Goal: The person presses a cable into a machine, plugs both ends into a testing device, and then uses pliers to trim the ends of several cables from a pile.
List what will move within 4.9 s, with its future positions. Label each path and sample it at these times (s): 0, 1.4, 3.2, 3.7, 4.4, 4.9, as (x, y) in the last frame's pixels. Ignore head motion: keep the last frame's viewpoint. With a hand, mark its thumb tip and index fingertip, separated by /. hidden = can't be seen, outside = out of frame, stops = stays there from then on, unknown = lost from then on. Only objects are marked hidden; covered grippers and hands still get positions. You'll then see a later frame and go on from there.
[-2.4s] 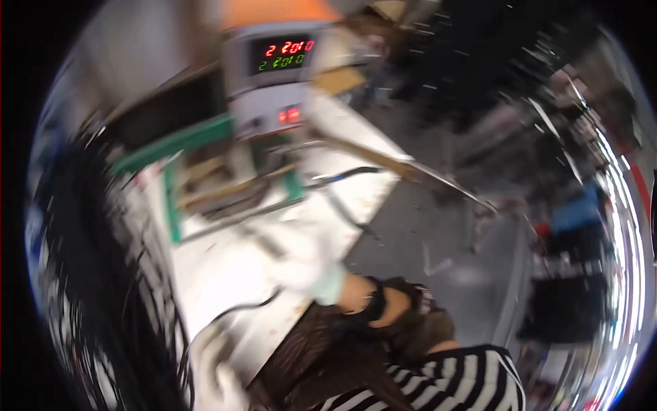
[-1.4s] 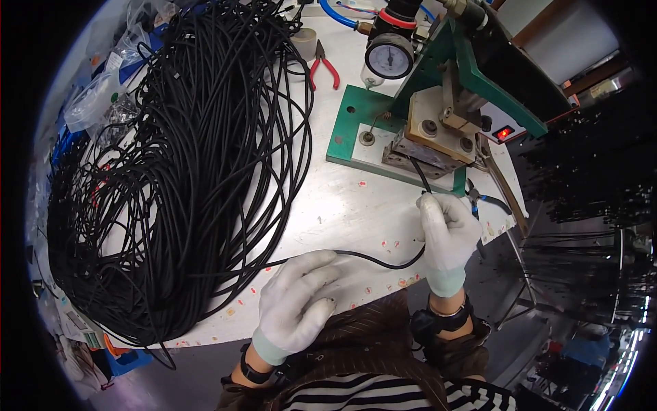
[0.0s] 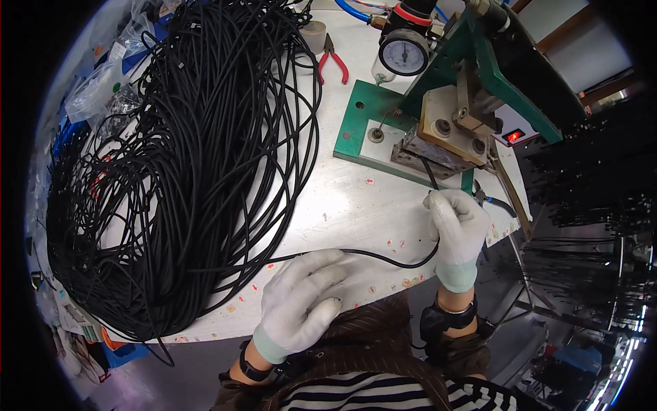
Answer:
black cable with USB connectors: (390, 261) (365, 279) (88, 270) hidden hidden hidden
black cable with USB connectors: hidden hidden hidden hidden (337, 261) (288, 301)
left hand: (334, 299)/(336, 272) (349, 262)/(364, 267) (66, 233)/(70, 211) (254, 175)/(248, 159) (272, 287)/(254, 246) (254, 235)/(273, 204)
right hand: (436, 194)/(427, 202) (368, 290)/(374, 286) (293, 306)/(280, 289) (355, 263)/(326, 255) (229, 34)/(230, 54) (353, 319)/(332, 313)

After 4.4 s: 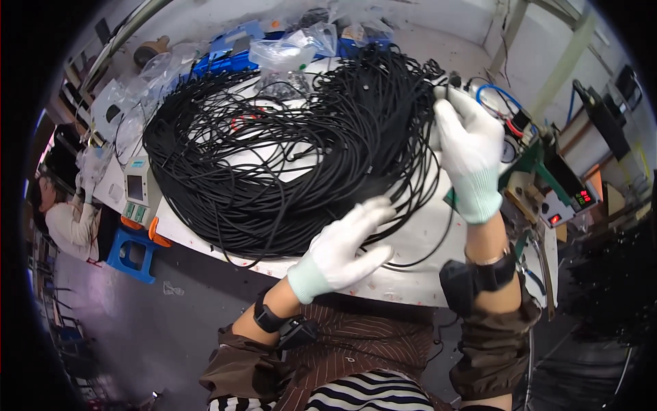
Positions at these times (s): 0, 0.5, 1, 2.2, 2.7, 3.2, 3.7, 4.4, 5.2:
black cable with USB connectors: (436, 247) (381, 270) (429, 281) (431, 264) (472, 244) (473, 272) (474, 301) (409, 291) (348, 277)
left hand: (384, 248)/(390, 215) (398, 207)/(406, 202) (419, 275)/(395, 275) (424, 291)/(428, 277) (422, 294)/(428, 275) (413, 300)/(421, 282) (404, 304)/(415, 291) (416, 299)/(423, 285) (418, 296)/(421, 283)
right hand: (442, 100)/(432, 108) (414, 310)/(403, 296) (452, 257)/(446, 248) (435, 282)/(426, 270) (475, 253)/(476, 245) (505, 268)/(505, 264) (499, 247)/(496, 260) (507, 236)/(507, 236) (503, 235)/(504, 230)

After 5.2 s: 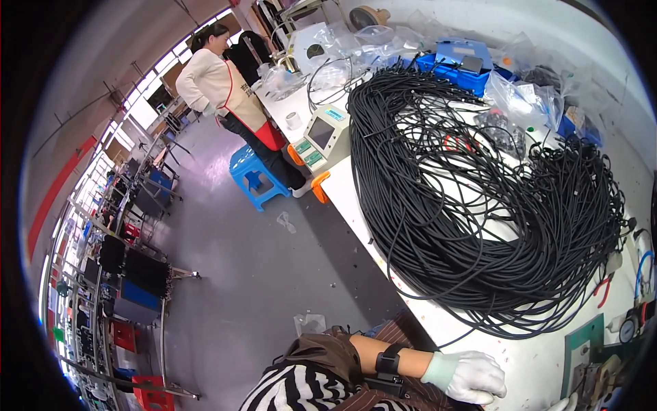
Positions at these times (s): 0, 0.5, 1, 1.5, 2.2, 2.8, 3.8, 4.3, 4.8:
black cable with USB connectors: (452, 342) (452, 343) (452, 343) (453, 341) outside outside outside outside outside
right hand: (572, 397)/(575, 393) (572, 397)/(575, 393) (574, 398)/(575, 394) (573, 396)/(561, 399) (557, 404)/(550, 405) (559, 403)/(547, 407) (567, 401)/(552, 403) (566, 409)/(551, 408) (564, 405)/(553, 407)

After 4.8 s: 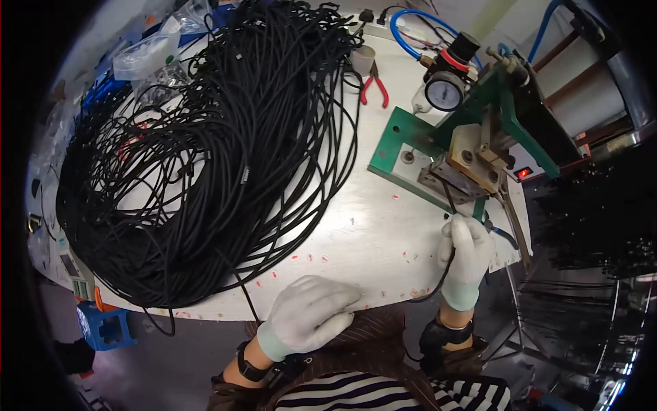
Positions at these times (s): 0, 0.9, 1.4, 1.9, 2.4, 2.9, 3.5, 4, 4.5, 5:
black cable with USB connectors: (435, 290) (358, 280) (355, 308) (300, 366) (275, 341) (273, 370) (273, 378) outside outside hidden
left hand: (349, 313)/(354, 296) (337, 257)/(353, 249) (353, 308)/(349, 306) (219, 357)/(249, 305) (240, 322)/(241, 270) unknown
right hand: (459, 218)/(448, 229) (361, 293)/(364, 296) (356, 313)/(349, 310) (319, 347)/(321, 341) (283, 355)/(280, 342) (357, 256)/(354, 182) (287, 369)/(290, 363) (108, 354)/(101, 344) (78, 215)/(82, 194) (91, 225)/(95, 219)

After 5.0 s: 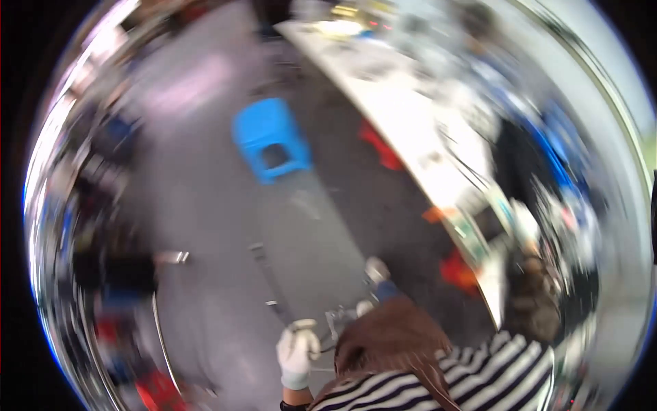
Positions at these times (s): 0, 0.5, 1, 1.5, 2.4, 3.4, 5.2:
black cable with USB connectors: (287, 316) (358, 215) (408, 202) (417, 198) (441, 223) (472, 241) (452, 285)
left hand: (304, 329)/(313, 321) (360, 222)/(370, 226) (410, 203)/(408, 215) (417, 201)/(413, 211) (442, 222)/(440, 232) (471, 208)/(470, 213) (448, 248)/(445, 253)
right hand: (505, 224)/(505, 222) (519, 228)/(519, 233) (523, 230)/(524, 231) (516, 258)/(516, 258) (523, 230)/(520, 232) (516, 291)/(507, 283) (469, 280)/(459, 282)

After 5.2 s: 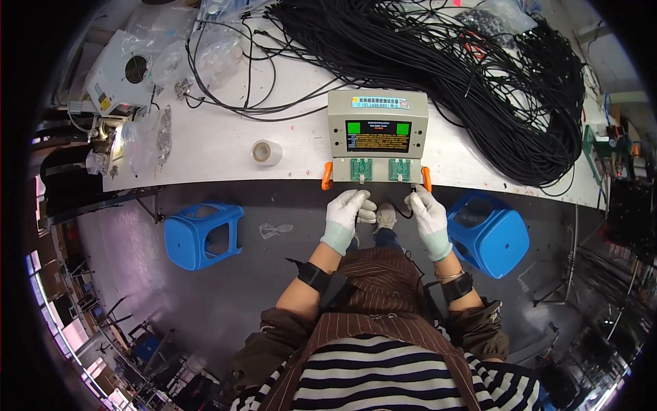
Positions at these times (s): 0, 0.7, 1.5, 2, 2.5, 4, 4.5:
black cable with USB connectors: (404, 215) (383, 226) (361, 237) (361, 237) (360, 236) (359, 211) (359, 211)

